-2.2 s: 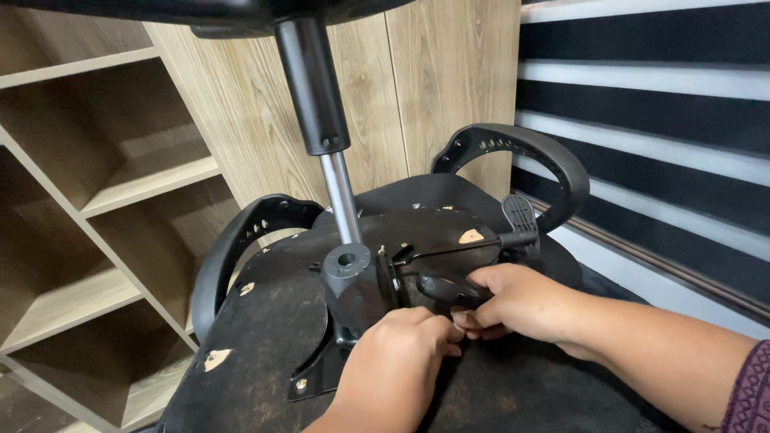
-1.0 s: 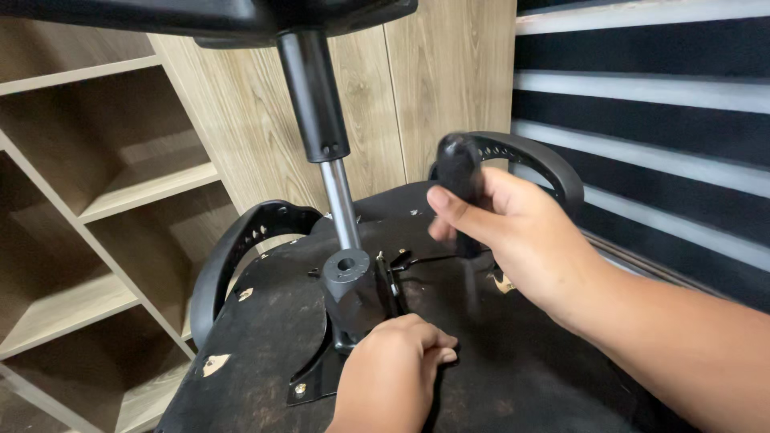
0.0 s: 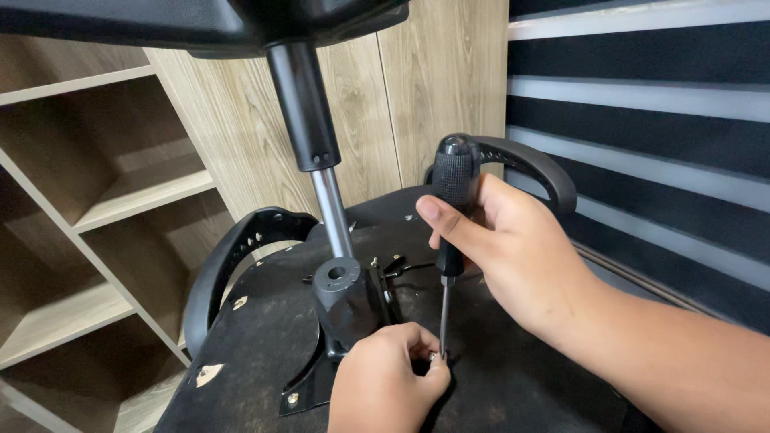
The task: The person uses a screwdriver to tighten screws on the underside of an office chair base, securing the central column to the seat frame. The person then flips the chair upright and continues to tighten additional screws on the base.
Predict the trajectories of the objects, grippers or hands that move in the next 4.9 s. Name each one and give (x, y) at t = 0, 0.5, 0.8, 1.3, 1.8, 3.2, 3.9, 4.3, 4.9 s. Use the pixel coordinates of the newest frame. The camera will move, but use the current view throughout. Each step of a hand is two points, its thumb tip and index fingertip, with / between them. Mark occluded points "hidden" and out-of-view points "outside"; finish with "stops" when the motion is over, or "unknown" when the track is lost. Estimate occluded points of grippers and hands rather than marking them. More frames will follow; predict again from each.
black-handled screwdriver: (452, 219) (457, 222) (456, 223) (451, 229) (432, 228) (429, 238) (420, 238) (418, 244) (423, 238)
right hand: (427, 202)/(437, 226) (433, 207)/(444, 233) (436, 208)/(441, 227) (433, 215)/(438, 234) (417, 232)/(425, 186) (415, 213)/(415, 163) (435, 179)/(426, 164) (406, 208)/(419, 179) (421, 200)/(427, 174)

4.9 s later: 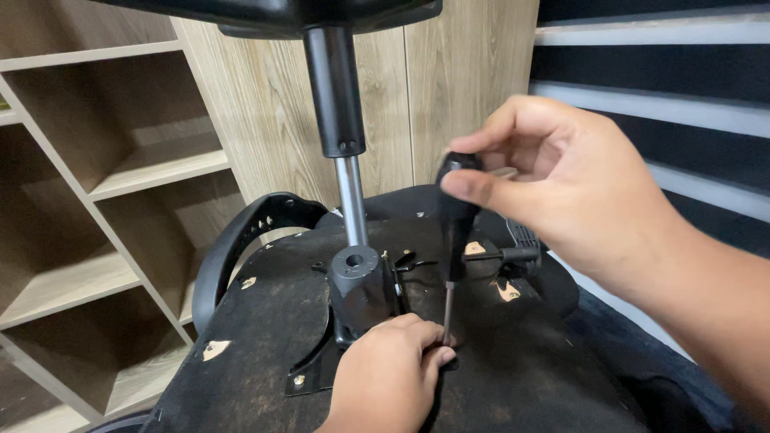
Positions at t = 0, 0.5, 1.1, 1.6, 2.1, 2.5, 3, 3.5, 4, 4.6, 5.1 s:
black-handled screwdriver: (456, 226) (474, 228) (457, 227) (453, 229) (456, 226) (456, 229) (461, 232) (451, 228) (443, 237) (454, 236) (455, 240)
right hand: (459, 187)/(466, 162) (461, 174)/(478, 159) (468, 155)/(455, 160) (469, 163)/(460, 169) (470, 172)/(462, 158) (464, 182)/(470, 170) (454, 179)/(471, 169) (472, 168)/(466, 165) (452, 179)/(443, 174) (449, 189)/(454, 170) (449, 203)/(458, 181)

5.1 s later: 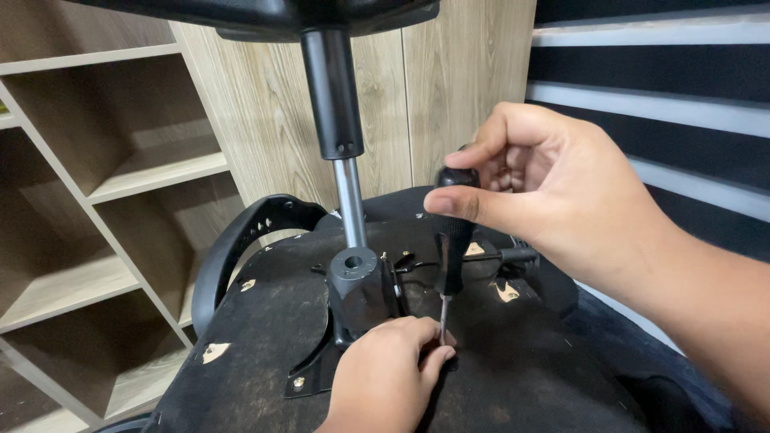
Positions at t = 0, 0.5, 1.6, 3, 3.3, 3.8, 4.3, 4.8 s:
black-handled screwdriver: (454, 241) (436, 237) (456, 239) (446, 247) (435, 248) (443, 247) (445, 244) (438, 244)
right hand: (448, 203)/(457, 182) (452, 179)/(447, 177) (440, 194)/(451, 173) (424, 219)/(439, 180) (441, 202)/(432, 185) (430, 218)/(441, 184) (442, 209)/(446, 184) (448, 184)/(440, 185)

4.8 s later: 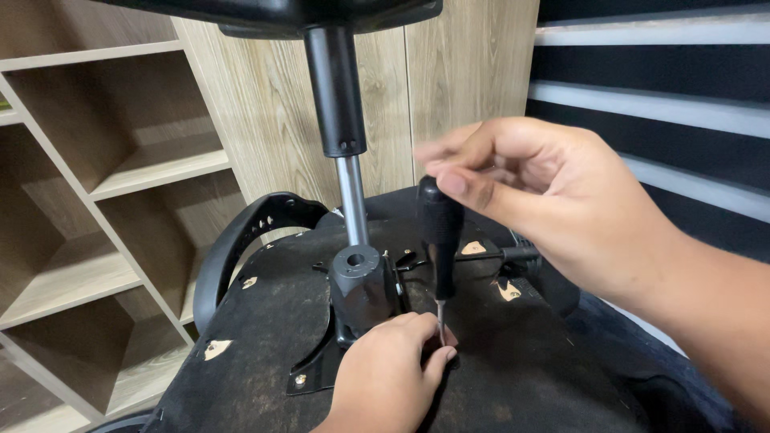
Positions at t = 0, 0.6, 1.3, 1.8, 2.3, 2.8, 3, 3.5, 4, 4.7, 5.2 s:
black-handled screwdriver: (443, 245) (451, 238) (461, 239) (455, 244) (452, 243) (452, 240) (457, 244) (451, 246) (456, 243) (450, 239) (447, 248)
right hand: (454, 185)/(445, 185) (458, 183)/(449, 174) (458, 190)/(462, 176) (453, 187)/(451, 182) (456, 185)/(448, 183) (465, 178)/(462, 179) (452, 196)/(453, 186) (450, 195)/(442, 182) (446, 198)/(453, 178) (468, 180)/(459, 181) (456, 197)/(457, 191)

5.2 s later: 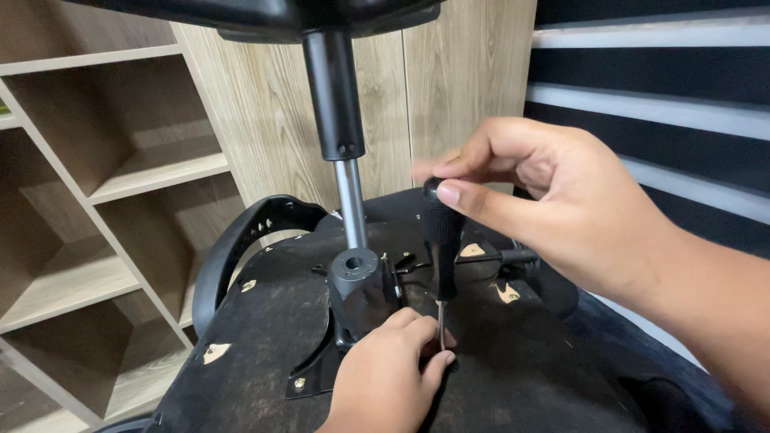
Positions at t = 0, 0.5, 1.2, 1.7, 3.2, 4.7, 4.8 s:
black-handled screwdriver: (444, 248) (449, 239) (457, 244) (452, 242) (458, 241) (446, 239) (445, 241)
left hand: (448, 363)/(443, 345) (454, 361)/(443, 347) (447, 361)/(444, 347) (460, 348)/(442, 339) (460, 291)/(433, 265) (450, 274)/(455, 254) (453, 276)/(458, 258)
right hand: (452, 197)/(453, 191) (458, 176)/(444, 176) (445, 203)/(457, 177) (472, 179)/(446, 173) (454, 196)/(455, 178) (455, 177)/(439, 174) (457, 189)/(447, 177)

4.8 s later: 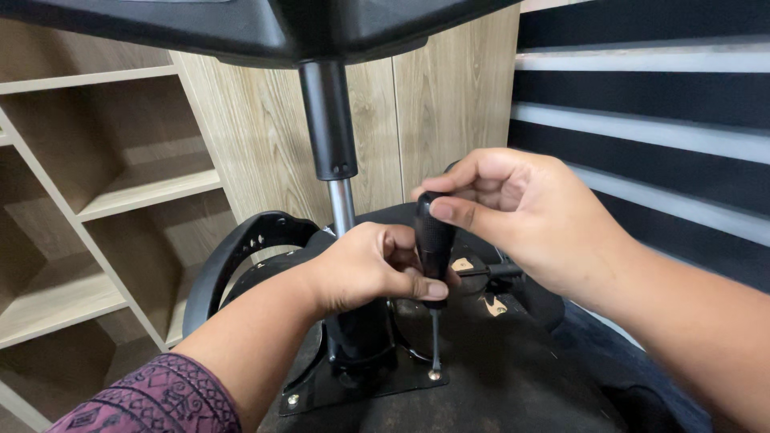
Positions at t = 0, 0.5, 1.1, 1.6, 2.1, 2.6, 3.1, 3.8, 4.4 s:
left hand: (442, 293)/(447, 276) (443, 293)/(431, 278) (448, 300)/(420, 285) (442, 294)/(423, 288) (445, 293)/(431, 288) (442, 307)/(423, 293) (441, 303)/(446, 285) (442, 301)/(421, 287) (443, 300)/(448, 281)
right hand: (444, 212)/(435, 200) (439, 205)/(442, 205) (441, 209)/(418, 191) (429, 210)/(436, 193) (437, 209)/(424, 188) (423, 225)/(435, 199) (417, 231)/(450, 203) (424, 223)/(424, 191) (424, 221)/(430, 194)

